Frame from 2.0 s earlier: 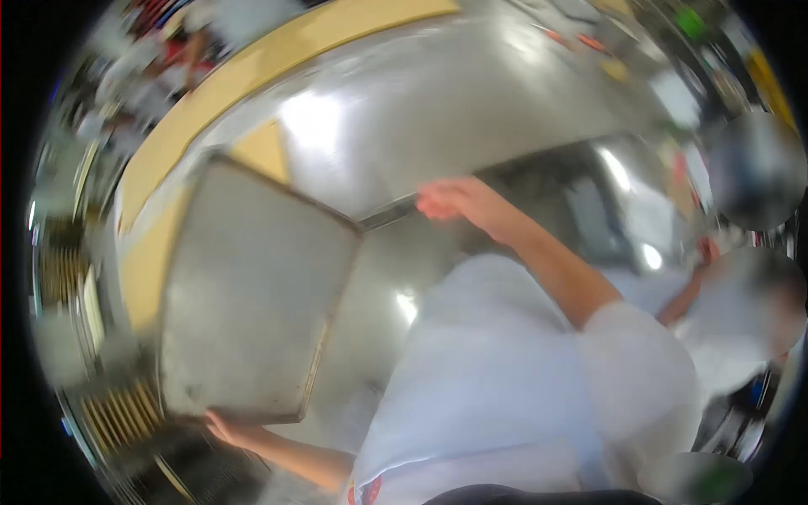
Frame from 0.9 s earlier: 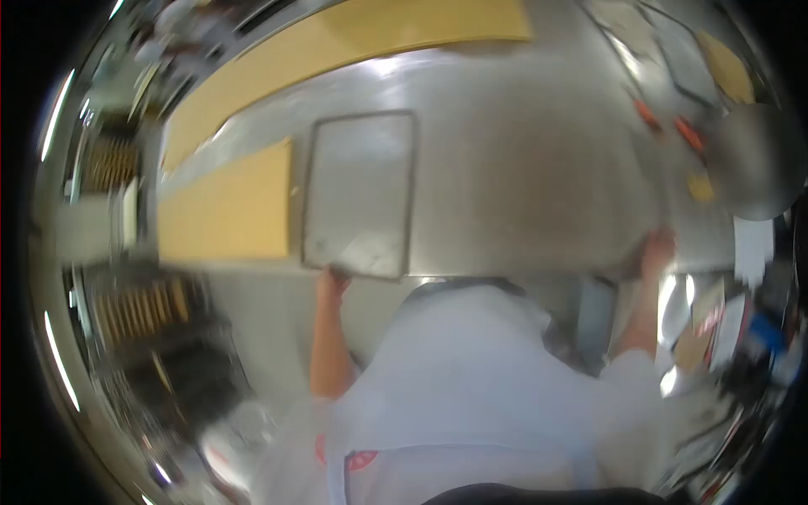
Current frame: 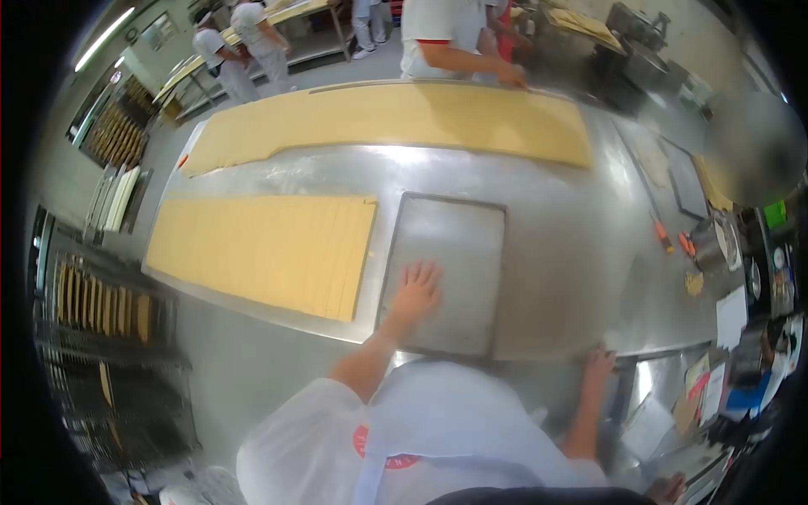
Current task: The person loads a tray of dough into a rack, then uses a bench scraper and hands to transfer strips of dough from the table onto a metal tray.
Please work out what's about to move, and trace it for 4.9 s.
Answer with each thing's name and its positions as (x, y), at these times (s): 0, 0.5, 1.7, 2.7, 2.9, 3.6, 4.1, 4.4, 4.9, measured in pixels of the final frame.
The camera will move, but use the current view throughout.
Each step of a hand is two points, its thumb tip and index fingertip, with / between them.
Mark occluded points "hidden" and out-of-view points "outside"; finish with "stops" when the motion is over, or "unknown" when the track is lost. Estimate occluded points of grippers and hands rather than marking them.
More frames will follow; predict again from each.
metal baking tray: (446, 269) (440, 276) (436, 290) stops
long flat metal scraper: hidden hidden (380, 292) (377, 324) (347, 378) (342, 400) (313, 385) (310, 377) (308, 360)
left hand: (438, 289)/(439, 266) (433, 290)/(433, 268) (368, 228)/(372, 227) (357, 320)/(380, 320) (336, 340)/(357, 336) (332, 410)/(347, 409) (317, 322)/(333, 318) (326, 317)/(342, 320) (330, 322)/(339, 320)
right hand: (592, 353)/(604, 340) (559, 359)/(555, 365) (359, 324)/(367, 327) (349, 379)/(356, 386) (359, 393)/(369, 389) (325, 437)/(349, 433) (312, 444)/(325, 425) (296, 438)/(315, 423) (295, 405)/(315, 391)

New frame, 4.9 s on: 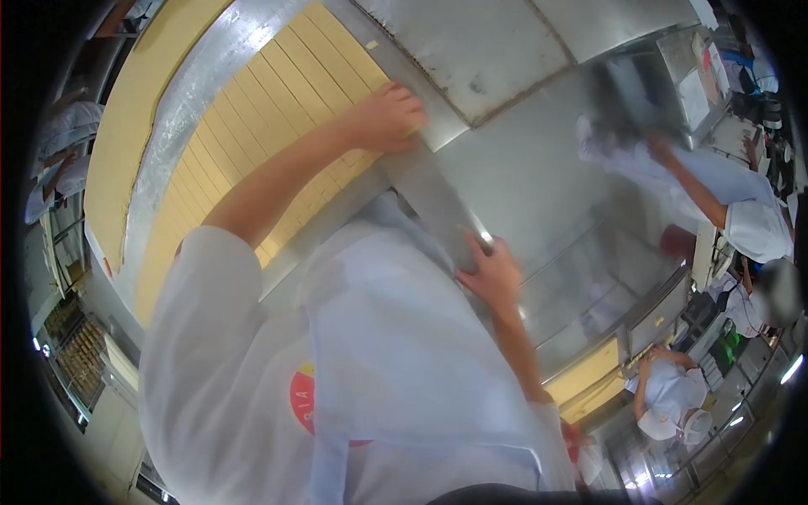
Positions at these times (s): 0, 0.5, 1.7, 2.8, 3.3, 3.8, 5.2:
long flat metal scraper: (436, 202) (424, 183) (396, 159) (503, 114) (573, 78) (558, 49) (633, 66)
bunch of yellow dough strips: (337, 69) (343, 75) (352, 85) (417, 61) (494, 25) outside (453, 3)
left hand: (411, 138)/(420, 123) (416, 115)/(405, 108) (314, 11)/(307, 5) outside outside outside (595, 38)/(587, 29)
right hand: (460, 271)/(468, 230) (446, 259)/(455, 219) (390, 174)/(416, 148) (504, 138)/(523, 110) (569, 94)/(587, 75) (553, 62)/(572, 44) (644, 154)/(659, 138)

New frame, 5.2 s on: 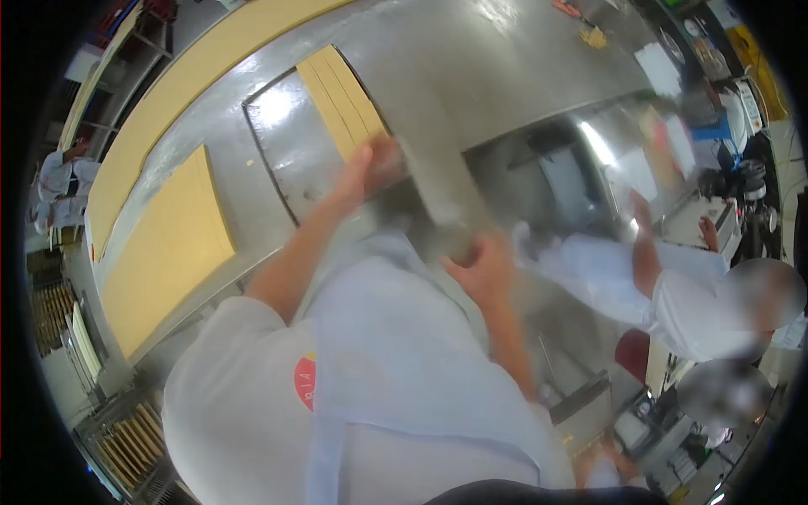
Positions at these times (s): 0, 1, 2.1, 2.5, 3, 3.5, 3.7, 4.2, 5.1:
long flat metal scraper: (436, 164) (323, 106) (244, 157) (206, 174) (220, 266) (271, 310) (267, 322) (241, 324) (231, 288)
left hand: (370, 146)/(383, 136) (326, 106)/(313, 102) (250, 149)/(251, 151) (208, 180)/(226, 164) (224, 292)/(243, 285) (199, 263)/(195, 241) (213, 261)/(216, 241) (221, 260)/(224, 248) (219, 257)/(220, 249)
right hand: (445, 265)/(475, 244) (366, 94)/(368, 89) (346, 142)/(359, 118) (253, 266)/(258, 210) (278, 337)/(271, 304) (306, 373)/(293, 344) (290, 387)/(283, 357) (256, 386)/(252, 362) (240, 335)/(238, 310)

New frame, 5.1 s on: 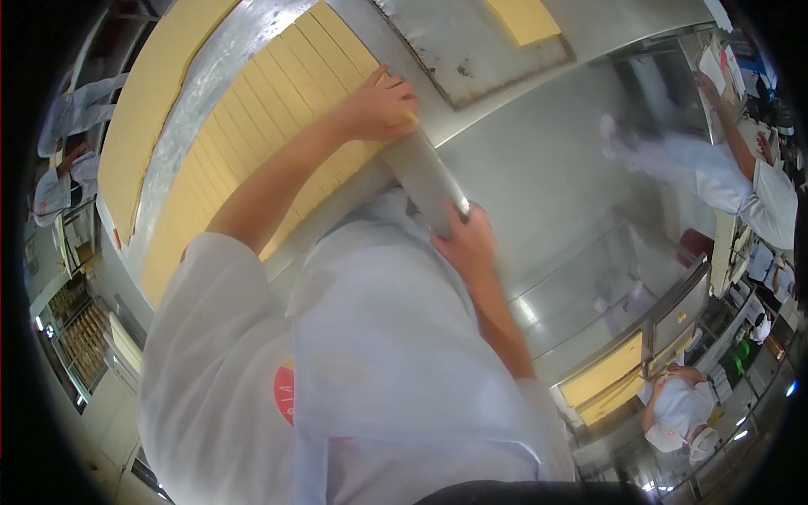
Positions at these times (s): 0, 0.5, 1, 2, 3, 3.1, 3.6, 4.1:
long flat metal scraper: (420, 170) (403, 154) (396, 150) (404, 152) (414, 147) (412, 148) (408, 152) (410, 156)
bunch of yellow dough strips: (343, 69) (356, 87) (351, 76) (359, 87) (371, 90) (371, 91) (368, 89) (365, 88)
left hand: (406, 125)/(409, 112) (380, 63)/(377, 59) (332, 118)/(351, 80) (297, 32)/(289, 10) (333, 13)/outside (335, 14)/(324, 1) (334, 17)/(327, 2) (345, 113)/(342, 68)
right hand: (437, 238)/(446, 197) (399, 180)/(417, 152) (390, 167)/(407, 145) (392, 169)/(412, 146) (401, 166)/(423, 141) stops

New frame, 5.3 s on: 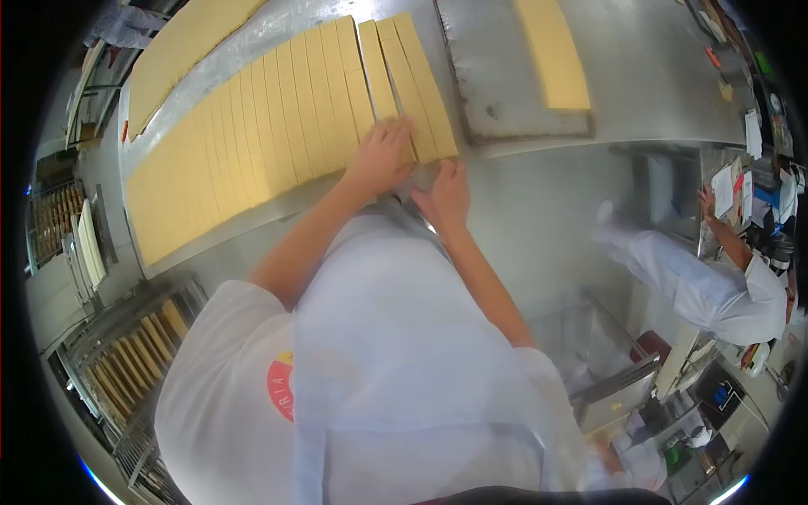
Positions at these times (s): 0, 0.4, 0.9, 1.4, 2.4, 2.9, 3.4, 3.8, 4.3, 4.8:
long flat metal scraper: (425, 173) (421, 173) (424, 174) (429, 171) (423, 171) (423, 171) (422, 173) (427, 170) (432, 168) (470, 162)
bunch of yellow dough strips: (408, 88) (406, 89) (408, 89) (415, 93) (414, 90) (414, 86) (415, 88) (419, 91) (418, 99) (449, 85)
left hand: (409, 165)/(408, 118) (408, 111)/(381, 81) (412, 79)/(382, 56) (395, 30)/(376, 27) (416, 165)/(407, 125) (424, 143)/(392, 116) (404, 78)/(376, 63) (403, 23)/(376, 9) (429, 30)/(405, 11) (481, 14)/outside
right hand: (416, 188)/(442, 167) (415, 189)/(438, 168) (418, 187)/(441, 169) (422, 181)/(446, 165) (412, 180)/(438, 163) (415, 186)/(440, 166) (414, 187)/(439, 168) (418, 183)/(442, 166) (422, 185)/(447, 164) (457, 174)/(487, 156)

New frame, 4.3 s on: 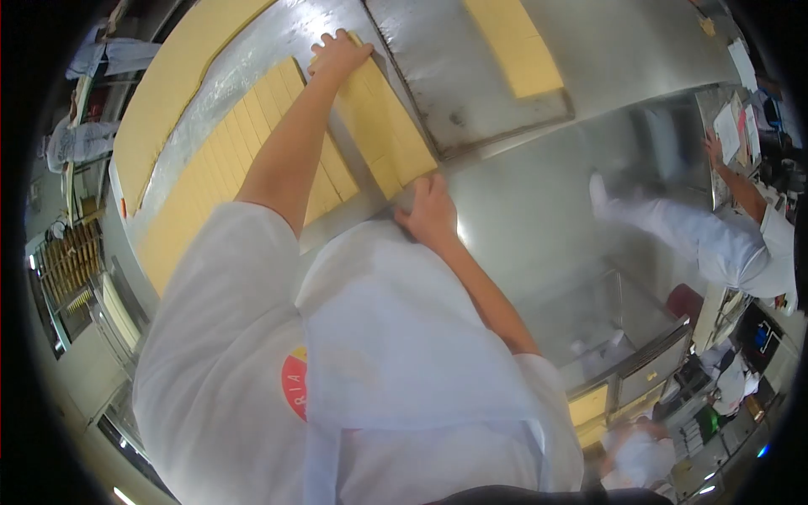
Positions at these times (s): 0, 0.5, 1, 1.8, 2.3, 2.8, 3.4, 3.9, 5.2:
long flat metal scraper: (407, 196) (438, 186) (491, 121) (510, 142) (522, 155) (583, 136) (404, 54) (430, 26) (380, 73)
bunch of yellow dough strips: (381, 121) (406, 99) (457, 44) (447, 31) (454, 31) (446, 34) stops
left hand: (369, 49)/(341, 36) (415, 17)/outside outside (490, 96)/(501, 65) (505, 95)/(510, 71) (516, 86)/(499, 50) (414, 70)/(406, 80) (444, 45)/(416, 26) (377, 74)/(362, 76)
right hand: (400, 214)/(420, 189) (428, 200)/(454, 176) (481, 133)/(503, 111) (467, 124)/(491, 98) (536, 225)/(557, 200) (605, 239)/(632, 217) (562, 55)/(566, 44) (533, 15)/(529, 8) (552, 81)/(568, 58)

